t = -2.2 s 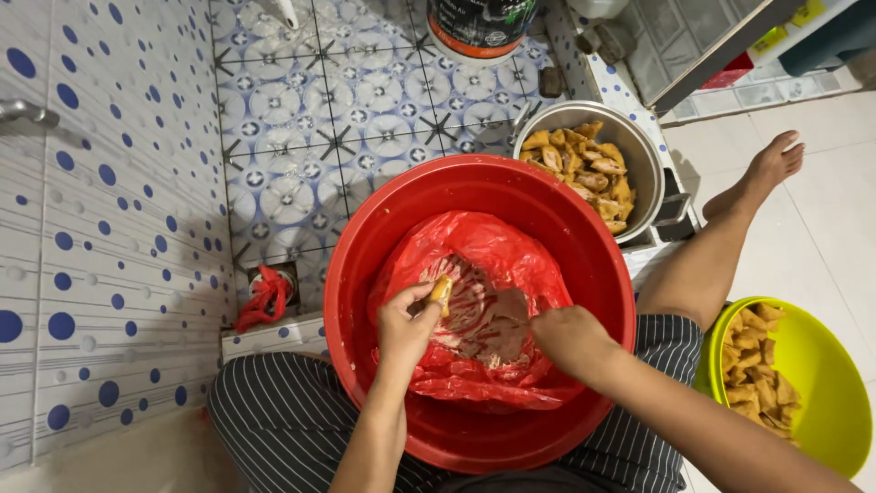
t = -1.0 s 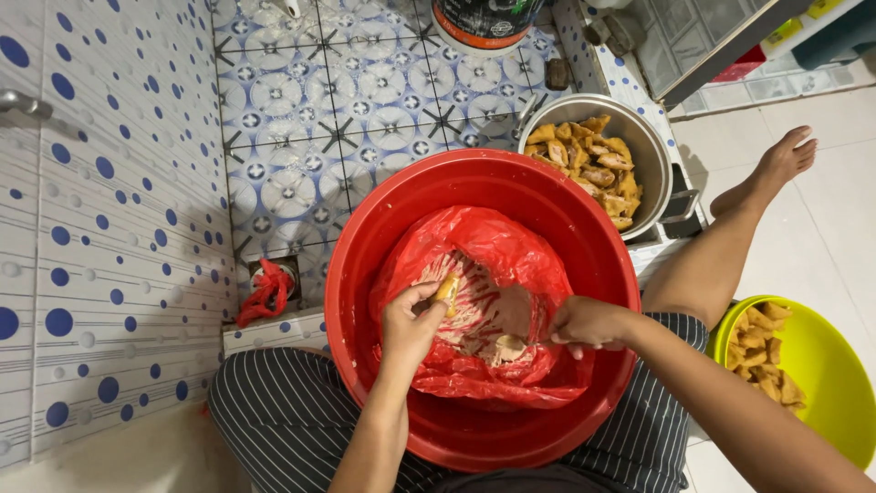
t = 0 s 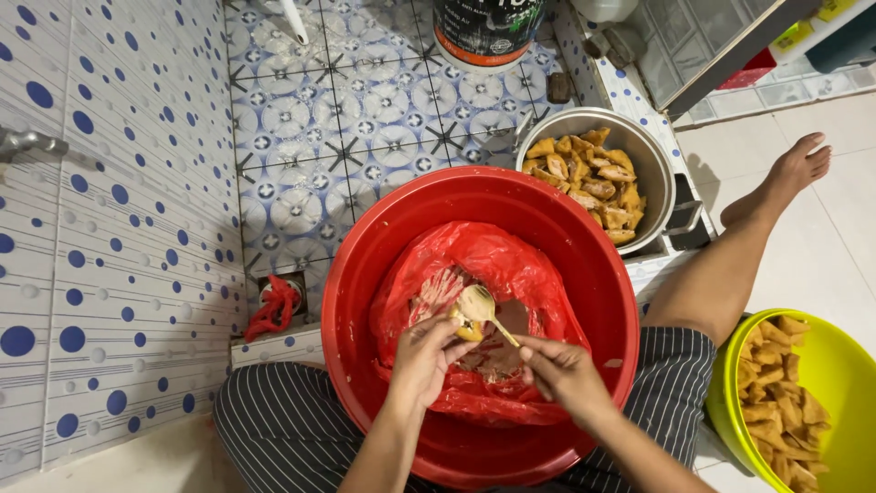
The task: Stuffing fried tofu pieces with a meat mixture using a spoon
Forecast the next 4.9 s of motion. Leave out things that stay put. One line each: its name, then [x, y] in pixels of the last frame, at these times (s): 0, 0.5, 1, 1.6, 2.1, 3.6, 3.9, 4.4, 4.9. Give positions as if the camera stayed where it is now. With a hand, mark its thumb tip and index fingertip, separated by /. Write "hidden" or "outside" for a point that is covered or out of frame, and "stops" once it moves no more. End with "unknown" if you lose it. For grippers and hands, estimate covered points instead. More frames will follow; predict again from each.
metal spoon: [495, 323] [496, 334] [528, 346] [514, 344] [529, 347] [522, 355] [517, 334] [488, 333] [508, 366]
fried tofu piece: [467, 326] [467, 323] [452, 314] [478, 334] [465, 331] [456, 326] [453, 325] [463, 333] [465, 341]
left hand: [455, 322]/[461, 319] [451, 323]/[457, 322] [437, 320]/[444, 309] [474, 344]/[470, 316] [460, 339]/[456, 317] [454, 330]/[447, 316] [451, 326]/[448, 317] [448, 333]/[455, 327] [446, 338]/[455, 333]
right hand: [525, 354]/[511, 341] [549, 377]/[526, 346] [585, 391]/[558, 354] [557, 376]/[539, 356] [579, 363]/[551, 350] [558, 355]/[547, 355] [559, 345]/[544, 338] [535, 374]/[518, 350] [570, 402]/[540, 379]

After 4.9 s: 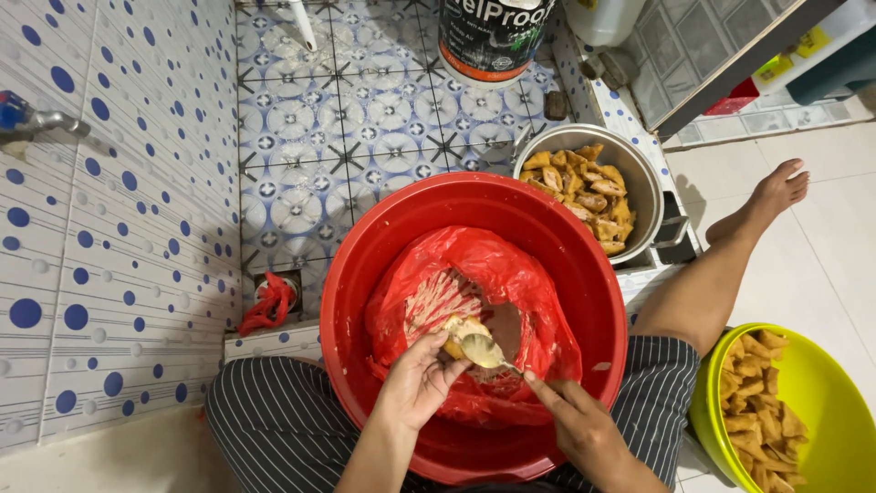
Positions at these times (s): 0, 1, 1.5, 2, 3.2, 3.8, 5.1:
metal spoon: [502, 363] [511, 355] [520, 320] [500, 308] [602, 153] [822, 392] [572, 328]
fried tofu piece: [461, 338] [475, 365] [483, 349] [504, 352] hidden hidden hidden
left hand: [443, 334]/[452, 330] [469, 363]/[477, 347] [467, 335]/[486, 335] [490, 340]/[501, 337] [464, 306]/[468, 306] [433, 310]/[439, 303] [580, 396]/[573, 361]
right hand: [561, 399]/[533, 375] [560, 381]/[536, 357] [537, 366]/[531, 321] [520, 358]/[518, 333] [592, 174]/[601, 184] [774, 406]/[786, 420] [576, 377]/[571, 363]

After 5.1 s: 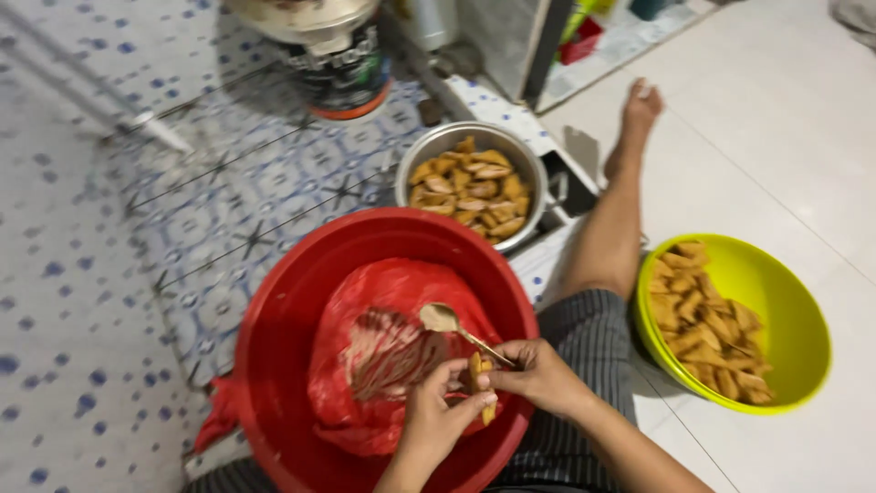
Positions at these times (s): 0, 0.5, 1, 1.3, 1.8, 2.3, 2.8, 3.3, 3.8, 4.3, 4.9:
metal spoon: [463, 333] [407, 337] [362, 339] [364, 325] [384, 341] [402, 355] [418, 367] [403, 353] [407, 370] [437, 377] [423, 391]
fried tofu piece: [482, 385] [425, 388] [392, 382] [375, 370] [363, 367] [354, 371] [363, 369] [364, 370] [368, 371] [363, 375] [378, 381]
left hand: [492, 396]/[478, 363] [421, 385]/[429, 365] [390, 393]/[393, 369] [371, 379]/[367, 358] [358, 380]/[350, 354] [350, 387]/[343, 358] [360, 380]/[353, 356] [359, 380]/[362, 366] [359, 383]/[366, 375] [346, 388]/[363, 369] [374, 396]/[366, 360]
right hand: [480, 380]/[474, 367] [433, 384]/[418, 364] [409, 372]/[387, 356] [390, 352]/[379, 334] [455, 345]/[460, 356] [443, 343]/[451, 353] [437, 367]/[436, 354] [444, 367]/[429, 361] [468, 389]/[433, 378] [501, 399]/[461, 382] [466, 406]/[447, 392]

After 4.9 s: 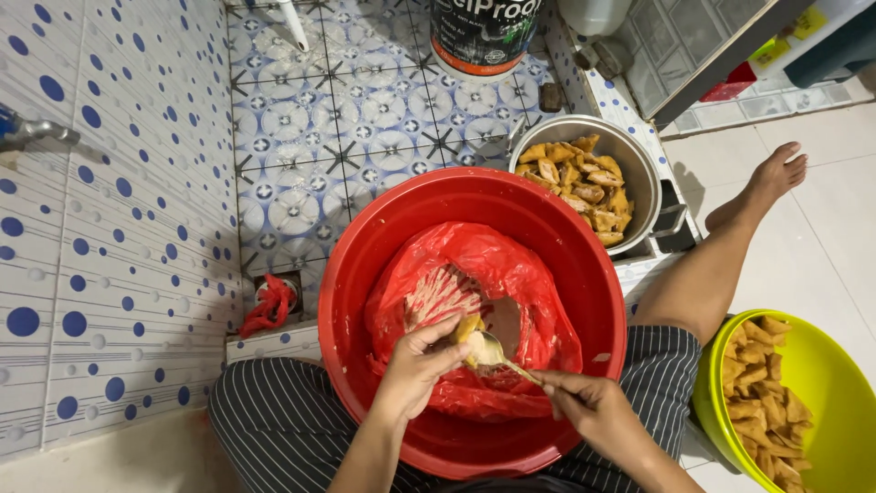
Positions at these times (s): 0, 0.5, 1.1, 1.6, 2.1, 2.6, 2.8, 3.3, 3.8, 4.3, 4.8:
metal spoon: [506, 363] [509, 340] [501, 364] [506, 344] [486, 326] [503, 349] [519, 345] [509, 344] [513, 346] [517, 356] [503, 329]
fried tofu piece: [471, 338] [444, 313] [447, 314] [439, 314] [452, 324] [454, 328] [442, 313] [471, 336] [469, 345] [476, 349] [506, 377]
left hand: [468, 351]/[460, 314] [442, 323]/[427, 297] [450, 321]/[435, 296] [438, 320]/[430, 301] [444, 329]/[449, 316] [435, 330]/[445, 327] [427, 321]/[436, 307] [464, 347]/[470, 325] [462, 351]/[469, 326] [467, 353]/[474, 331] [494, 372]/[507, 362]
right hand: [549, 393]/[530, 373] [556, 363]/[532, 350] [525, 366]/[519, 370] [541, 350]/[530, 348] [532, 374]/[516, 344] [558, 385]/[533, 359] [573, 384]/[555, 358] [553, 378]/[532, 349] [564, 385]/[542, 357] [565, 387]/[545, 361] [528, 390]/[513, 325]

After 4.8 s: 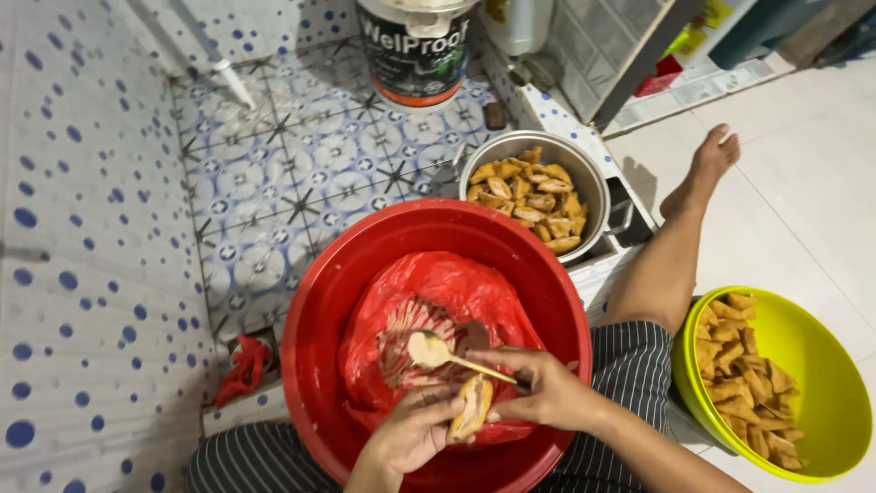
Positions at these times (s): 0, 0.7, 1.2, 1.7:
metal spoon: [457, 360] [581, 158] [581, 150] [772, 300]
left hand: [463, 402]/[476, 389] [437, 342]/[448, 333] [444, 343]/[450, 339] [419, 350]/[428, 350]
right hand: [489, 418]/[466, 354] [579, 189]/[585, 164] [575, 168]/[583, 168] [743, 331]/[766, 343]

